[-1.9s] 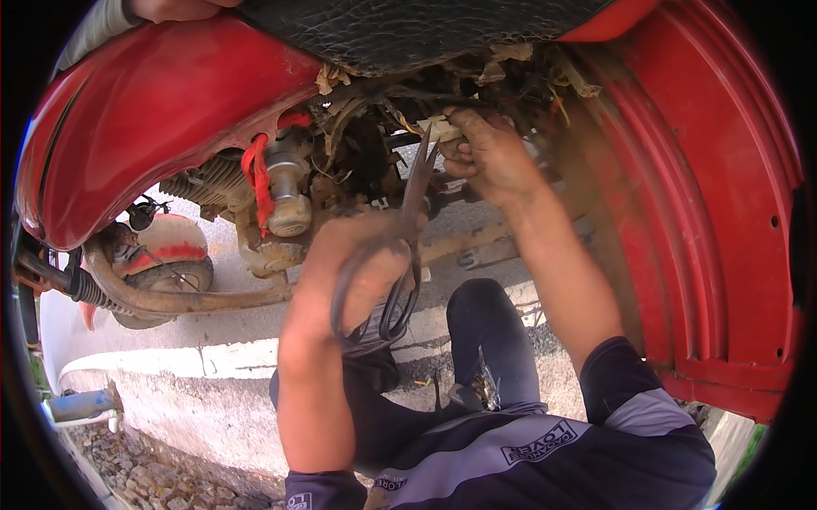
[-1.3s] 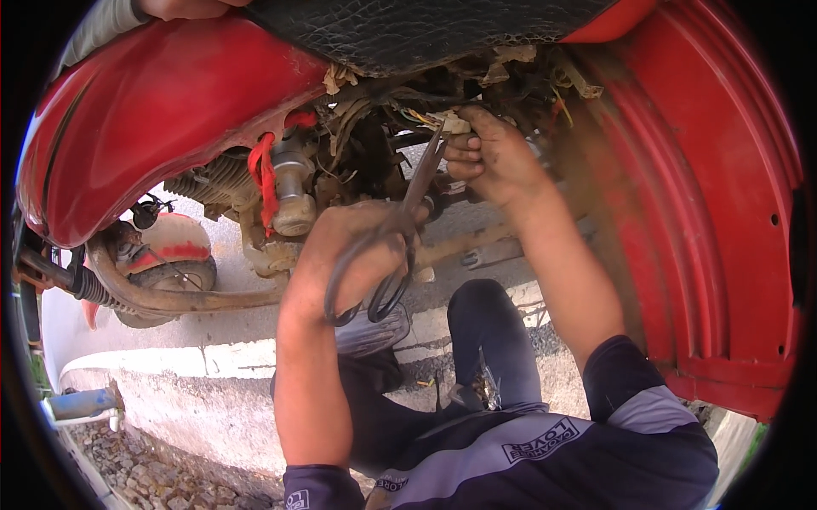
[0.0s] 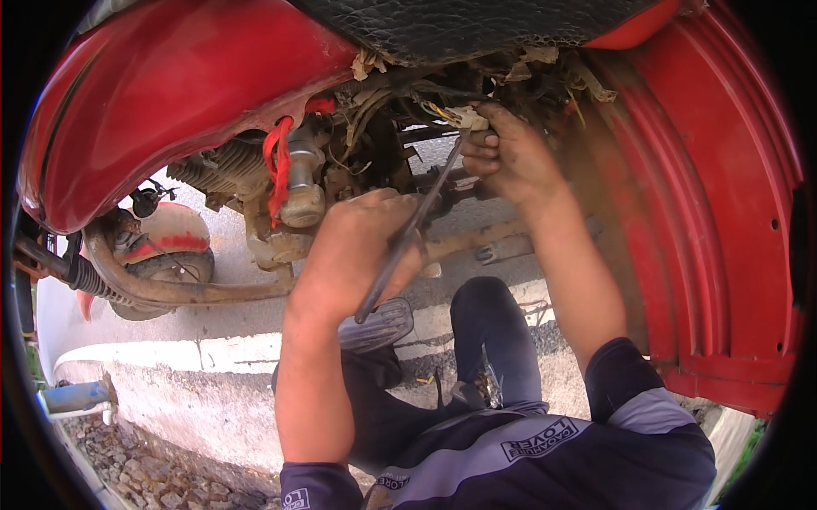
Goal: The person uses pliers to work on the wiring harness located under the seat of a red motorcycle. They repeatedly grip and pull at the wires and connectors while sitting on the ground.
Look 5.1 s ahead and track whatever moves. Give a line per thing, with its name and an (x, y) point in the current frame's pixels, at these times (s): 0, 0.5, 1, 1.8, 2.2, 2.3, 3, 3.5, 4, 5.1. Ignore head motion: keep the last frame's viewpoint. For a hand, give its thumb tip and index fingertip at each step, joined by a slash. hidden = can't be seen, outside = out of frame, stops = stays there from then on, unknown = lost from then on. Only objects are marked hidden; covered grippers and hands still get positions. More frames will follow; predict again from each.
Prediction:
large black-handled scissors: (408, 229) (418, 218) (430, 201) (433, 222) (404, 333) (393, 329) (405, 321) hidden hidden hidden
white wiring connector with black module: (471, 120) (467, 122) (472, 118) (455, 122) (447, 115) (445, 118) (444, 121) (442, 118) (449, 120) (439, 122)
left hand: (417, 258)/(413, 214) (404, 245)/(401, 212) (405, 226)/(410, 202) (417, 251)/(419, 217) (388, 340)/(391, 316) (378, 335)/(381, 316) (397, 288)/(388, 284) (433, 96)/(424, 128) (430, 109)/(438, 117) (450, 126)/(437, 129)
right hand: (479, 105)/(479, 117) (476, 107)/(478, 118) (474, 104)/(468, 110) (474, 111)/(460, 115) (470, 112)/(447, 110) (465, 111)/(447, 114) (457, 106)/(447, 115) (453, 103)/(439, 116) (458, 105)/(441, 115) (447, 123)/(445, 129)

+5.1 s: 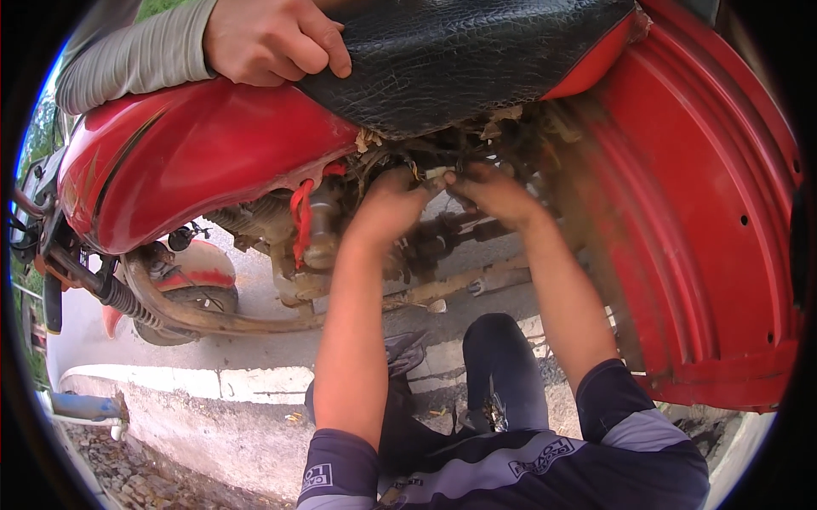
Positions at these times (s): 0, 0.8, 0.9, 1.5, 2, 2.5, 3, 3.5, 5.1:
white wiring connector with black module: (438, 176) (445, 176) (446, 174) (459, 175) (463, 172) (461, 175) (463, 172) (465, 172) (474, 171)
left hand: (446, 179)/(437, 182) (443, 179)/(432, 170) (440, 180)/(431, 173) (439, 166)/(452, 192) (442, 163)/(456, 183) (445, 167)/(451, 183) (446, 164)/(456, 179) (448, 166)/(457, 186) (459, 166)/(466, 178)
right hand: (444, 176)/(444, 181) (454, 175)/(445, 180) (456, 169)/(446, 181) (464, 154)/(462, 176) (474, 158)/(462, 168) (466, 157)/(466, 175) (474, 150)/(463, 172) (474, 154)/(469, 174) (478, 152)/(467, 156)

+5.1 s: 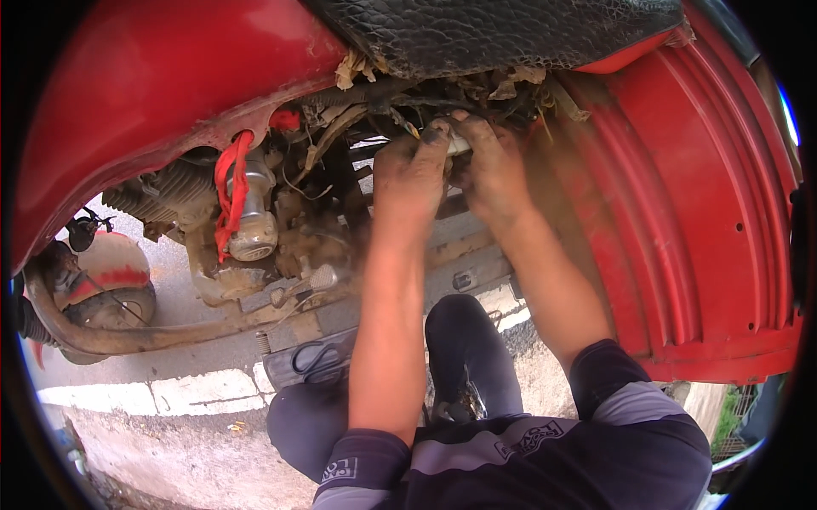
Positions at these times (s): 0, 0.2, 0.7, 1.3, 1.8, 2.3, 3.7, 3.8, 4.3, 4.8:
large black-handled scissors: (327, 358) (327, 358) (327, 358) (327, 358) (331, 354) (384, 389) (400, 325) (390, 298) (428, 284) (448, 303)
white wiring connector with black module: (454, 138) (458, 139) (440, 138) (435, 127) (424, 132) (429, 135) (440, 138) stops
left hand: (436, 129)/(441, 145) (436, 125)/(440, 144) (524, 279)/(512, 266) (565, 399)/(564, 393) (325, 360)/(309, 344) (367, 409)/(352, 386) (346, 295)/(398, 281) (341, 289)/(393, 276) (372, 291)/(417, 246) (392, 295)/(460, 231)
right hand: (464, 115)/(445, 119) (465, 115)/(447, 118) (446, 122)/(423, 123) (454, 116)/(447, 130) (439, 119)/(421, 124) (439, 122)/(434, 138) (451, 125)/(451, 150) (449, 126)/(448, 148) (450, 125)/(445, 142) (454, 126)/(438, 136)

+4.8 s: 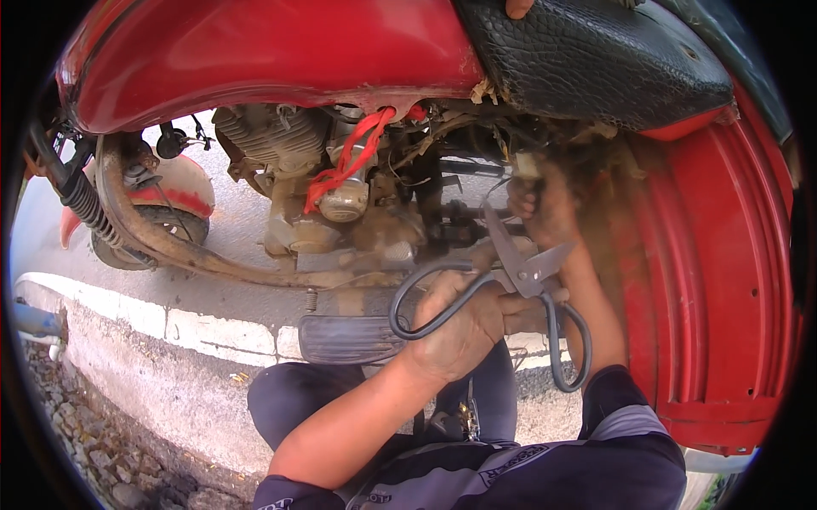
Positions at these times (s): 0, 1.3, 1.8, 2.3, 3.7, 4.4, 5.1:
large black-handled scissors: (513, 278) (464, 200) (447, 191) (465, 196) (492, 212) (464, 176) (455, 177)
left hand: (468, 266)/(528, 238) (499, 188)/(484, 190) (454, 169)/(475, 188) (510, 191)/(499, 185) (520, 195)/(508, 188) (507, 178)/(497, 167) (496, 172)/(490, 176)
right hand: (538, 160)/(523, 166) (536, 159)/(520, 163) (546, 147)/(537, 150) (544, 147)/(537, 160) (562, 133)/(532, 152) (558, 134)/(533, 163) (551, 133)/(542, 173)

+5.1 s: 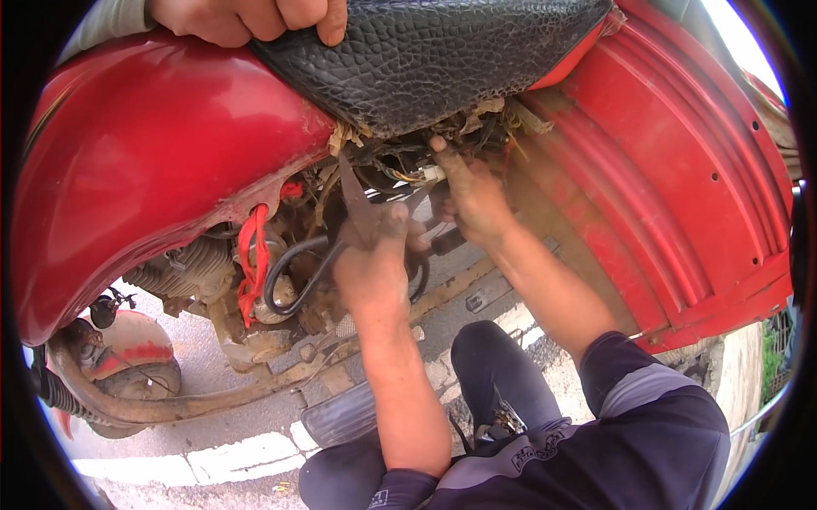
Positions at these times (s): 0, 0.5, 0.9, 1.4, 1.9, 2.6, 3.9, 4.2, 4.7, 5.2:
large black-handled scissors: (361, 236) (429, 260) (376, 241) (377, 237) (378, 238) (444, 238) (421, 262) (353, 230) (358, 242) (365, 244)
white wiring connector with black module: (433, 173) (434, 169) (434, 170) (435, 169) (436, 169) (438, 166) (417, 178) (416, 180) stops
left hand: (401, 205)/(398, 210) (431, 222)/(426, 212) (418, 211)/(418, 214) (416, 207)/(414, 210) (409, 205)/(412, 211) (441, 210)/(429, 199) (434, 219)/(426, 208) (404, 205)/(397, 209) (406, 209)/(399, 216) (416, 215)/(408, 217)
right hand: (439, 135)/(449, 178) (436, 134)/(452, 180) (439, 139)/(435, 166) (442, 137)/(447, 177) (442, 137)/(442, 175) (443, 137)/(442, 177) (425, 153)/(429, 184) (429, 154)/(424, 182) (437, 147)/(441, 187) (436, 144)/(442, 187)

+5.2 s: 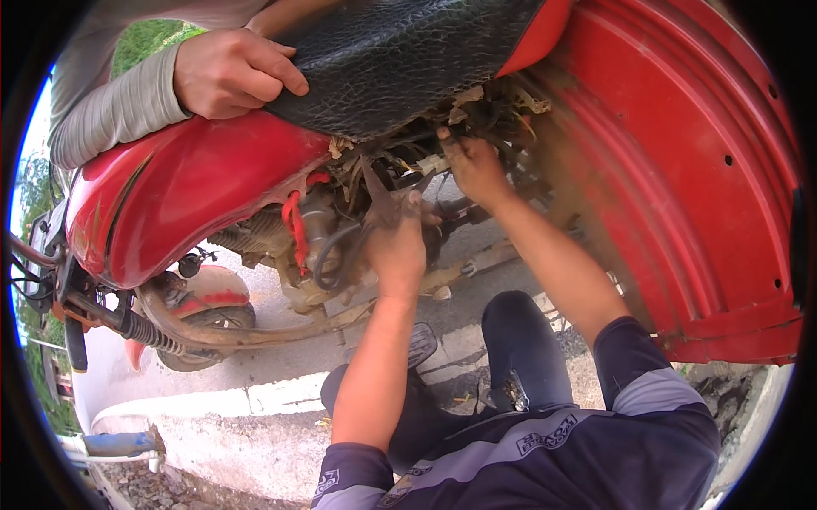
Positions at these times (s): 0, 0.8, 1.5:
large black-handled scissors: (378, 217) (400, 239) (356, 223)
left hand: (418, 193)/(416, 194) (426, 204)/(418, 201) (393, 199)/(388, 200)
right hand: (438, 132)/(456, 166) (439, 133)/(456, 170) (430, 150)/(427, 163)

